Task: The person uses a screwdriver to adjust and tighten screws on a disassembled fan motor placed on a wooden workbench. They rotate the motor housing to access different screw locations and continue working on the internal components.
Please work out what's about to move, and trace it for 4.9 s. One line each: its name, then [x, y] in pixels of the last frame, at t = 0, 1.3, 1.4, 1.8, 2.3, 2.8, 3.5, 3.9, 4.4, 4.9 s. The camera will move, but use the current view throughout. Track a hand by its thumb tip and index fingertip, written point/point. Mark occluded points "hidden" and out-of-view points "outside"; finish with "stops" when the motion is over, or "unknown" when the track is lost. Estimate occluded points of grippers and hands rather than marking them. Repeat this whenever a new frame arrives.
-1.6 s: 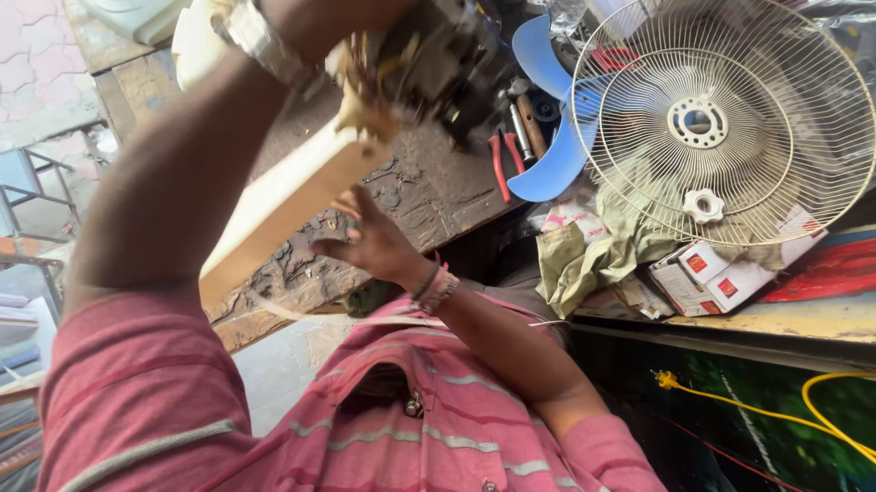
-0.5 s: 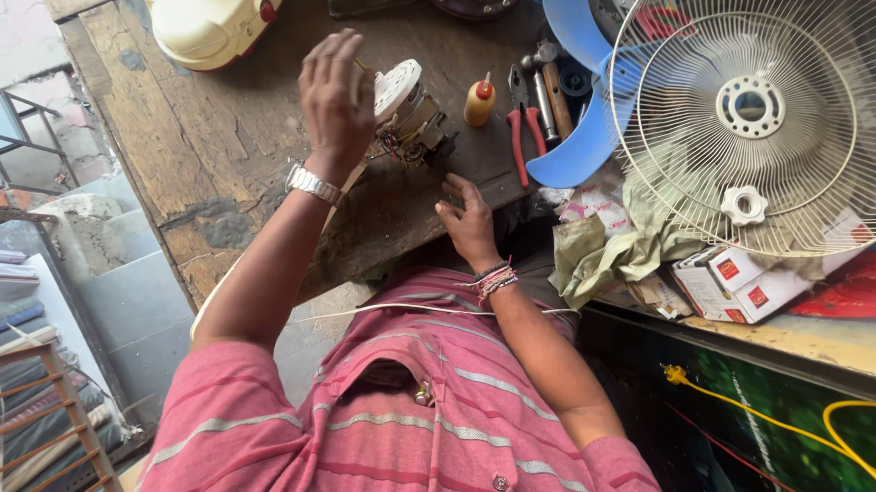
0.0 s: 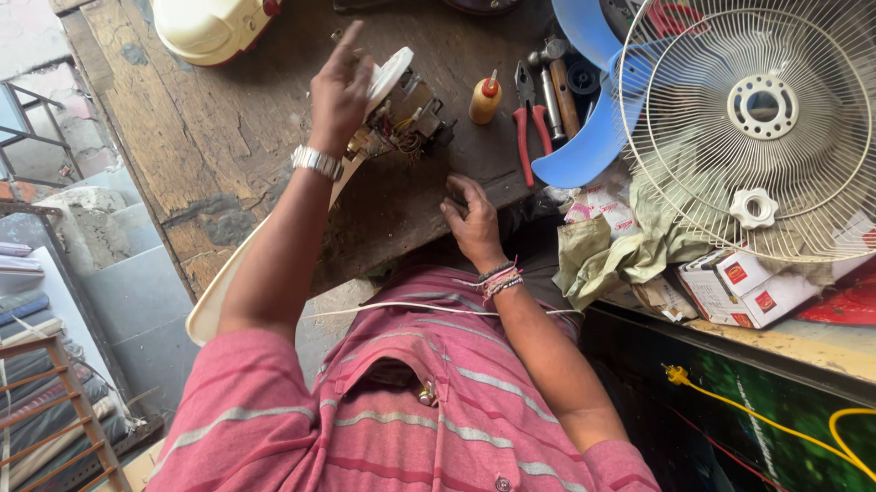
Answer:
left hand: [367, 62]/[355, 32] [385, 136]/[373, 122] [384, 135]/[379, 120] [390, 173]/[400, 167] [389, 175]/[394, 168] [379, 160]/[363, 136] [364, 121]/[348, 102] [372, 80]/[370, 91] [385, 97]/[378, 84] [361, 64]/[381, 77]
right hand: [444, 204]/[448, 178] [442, 212]/[443, 191] [442, 213]/[443, 192] [444, 202]/[445, 179] [394, 169]/[410, 126] [402, 187]/[392, 154] [436, 181]/[444, 149] [441, 178]/[447, 152] [446, 156]/[445, 133] [453, 166]/[465, 113]

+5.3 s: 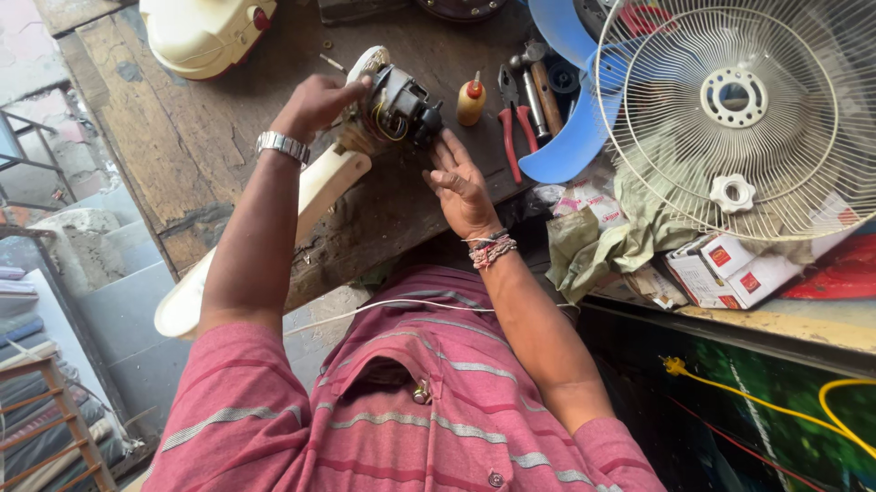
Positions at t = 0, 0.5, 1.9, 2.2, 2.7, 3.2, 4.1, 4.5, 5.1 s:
fan motor with cream stand arm: [386, 112] [369, 107] [396, 77] [401, 81] [401, 79] [383, 106] [388, 101] [388, 95] [395, 101]
amber-handled screwdriver: hidden hidden hidden hidden hidden hidden [609, 152] [551, 198] [494, 223]
blue plastic fan blade: [600, 77] [600, 77] [600, 77] [622, 68] [607, 52] [577, 65] stops
left hand: [369, 90]/[352, 116] [296, 59]/[295, 64] [383, 40]/[371, 41] [386, 43]/[372, 40] [384, 45]/[370, 38] [373, 72]/[355, 62] [375, 61]/[361, 57] [385, 67]/[360, 38] [431, 91]/[390, 19]
right hand: [436, 175]/[441, 130] [437, 191]/[437, 163] [552, 161]/[561, 140] [588, 163]/[622, 146] [615, 112]/[638, 93] [595, 86]/[602, 97] [596, 161]/[610, 173] [561, 216]/[541, 209] [501, 264]/[496, 256]

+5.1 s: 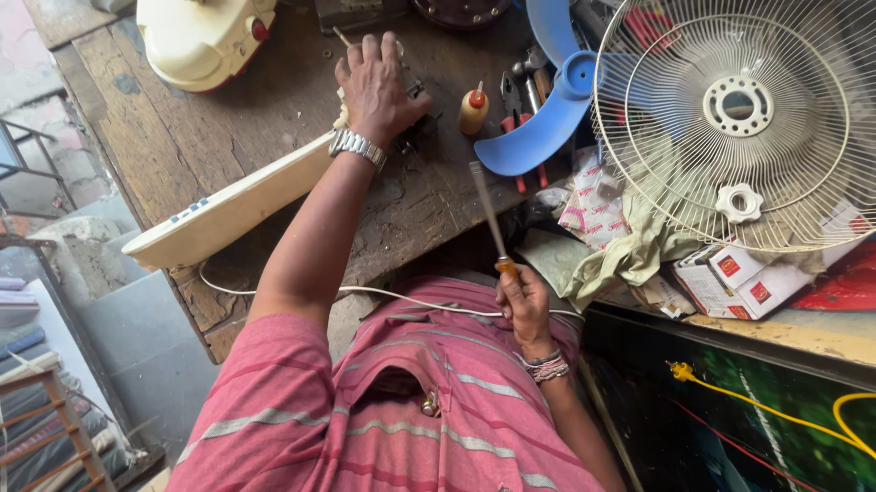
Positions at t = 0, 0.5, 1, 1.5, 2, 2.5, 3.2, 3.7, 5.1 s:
fan motor with cream stand arm: [394, 116] [388, 123] [388, 121] [388, 119] [386, 119] [385, 116] [382, 114] [373, 118] [373, 118]
amber-handled screwdriver: [495, 235] [450, 179] [449, 171] [448, 175] [439, 175] [436, 175] [445, 186] [463, 208] [450, 221]
left hand: [430, 105]/[388, 36] [418, 139]/[385, 53] [418, 141]/[386, 53] [415, 141]/[386, 53] [411, 139]/[389, 57] [409, 138]/[389, 55] [409, 137]/[386, 52] [447, 190]/[438, 169] [439, 221]/[439, 209]
right hand: [503, 276]/[498, 268] [470, 211]/[463, 207] [473, 203]/[464, 206] [475, 199]/[454, 205] [451, 211]/[446, 201] [460, 201]/[444, 194] [453, 227]/[461, 201] [472, 250]/[476, 232] [493, 255]/[496, 223]

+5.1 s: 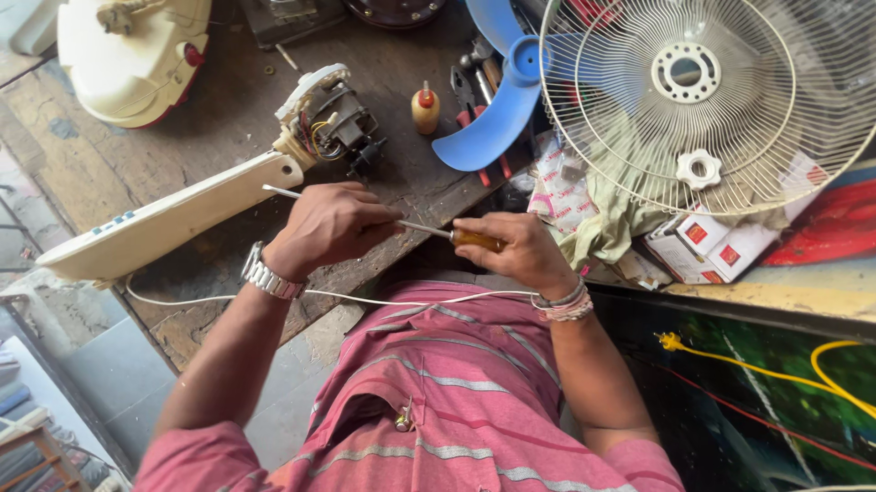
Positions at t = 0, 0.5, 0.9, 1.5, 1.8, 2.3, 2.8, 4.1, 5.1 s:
amber-handled screwdriver: [411, 224] [414, 234] [418, 232] [408, 179] [399, 170] [402, 164] stops
left hand: [399, 226]/[398, 214] [417, 244]/[421, 235] [410, 236]/[410, 229] [342, 56]/[333, 57] [338, 59]/[332, 70] [331, 48]/[327, 60] [332, 51]/[329, 66] [332, 48]/[330, 53] [334, 54]/[331, 59]
right hand: [460, 252]/[458, 219] [441, 258]/[450, 235] [443, 255]/[450, 235] [432, 217]/[428, 208] [426, 208]/[423, 196] [425, 200]/[425, 184] [422, 199]/[426, 181] [431, 182]/[413, 168] [440, 180]/[420, 182]

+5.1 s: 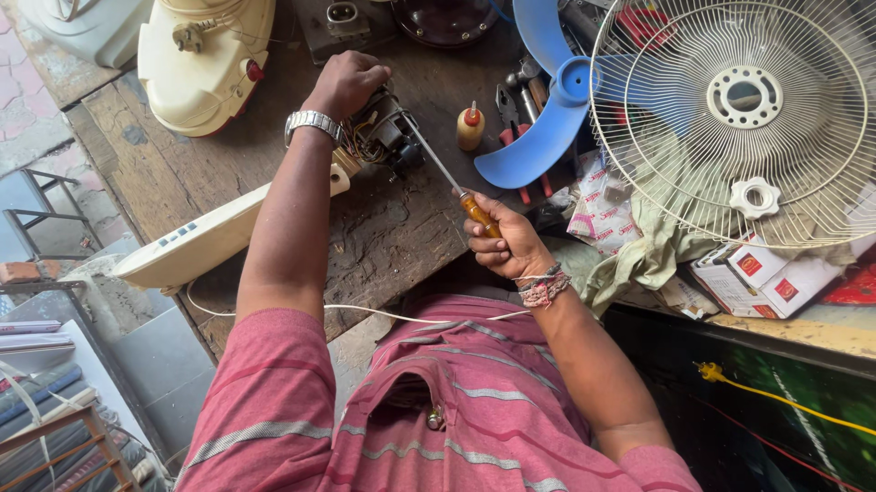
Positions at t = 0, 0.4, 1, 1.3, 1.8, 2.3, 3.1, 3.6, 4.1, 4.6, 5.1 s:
right hand: [481, 196]/[462, 197] [470, 199]/[462, 188] [471, 207]/[466, 183] [479, 210]/[469, 192] [481, 205]/[472, 192] [471, 205]/[456, 200] [460, 215]/[459, 206] [468, 219]/[462, 212] [463, 219]/[463, 206] [466, 217]/[467, 205] [473, 218]/[469, 208]

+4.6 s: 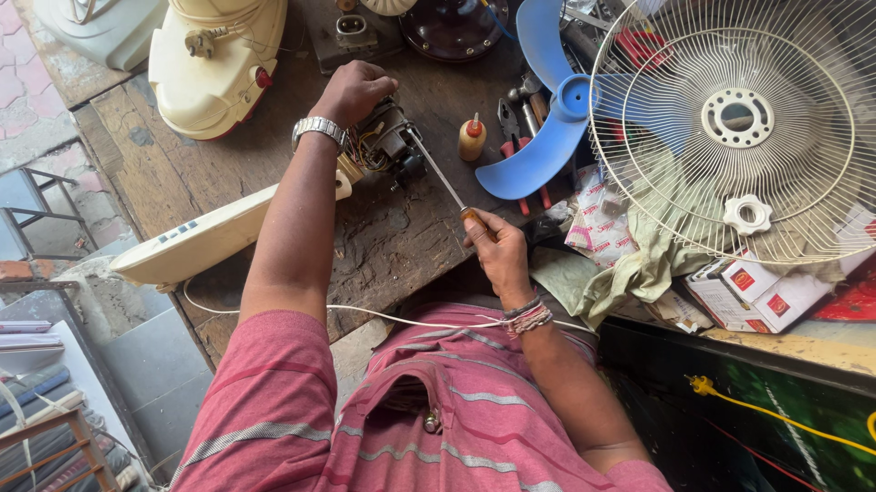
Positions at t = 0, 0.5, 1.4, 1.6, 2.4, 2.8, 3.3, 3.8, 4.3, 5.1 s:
right hand: [466, 222]/[467, 210] [473, 224]/[469, 213] [470, 224]/[452, 233] [468, 231]/[463, 225] [473, 219]/[468, 219] [467, 223]/[459, 229] [463, 224]/[461, 216] [478, 228]/[460, 235] [478, 224]/[457, 231] [475, 224]/[481, 209]

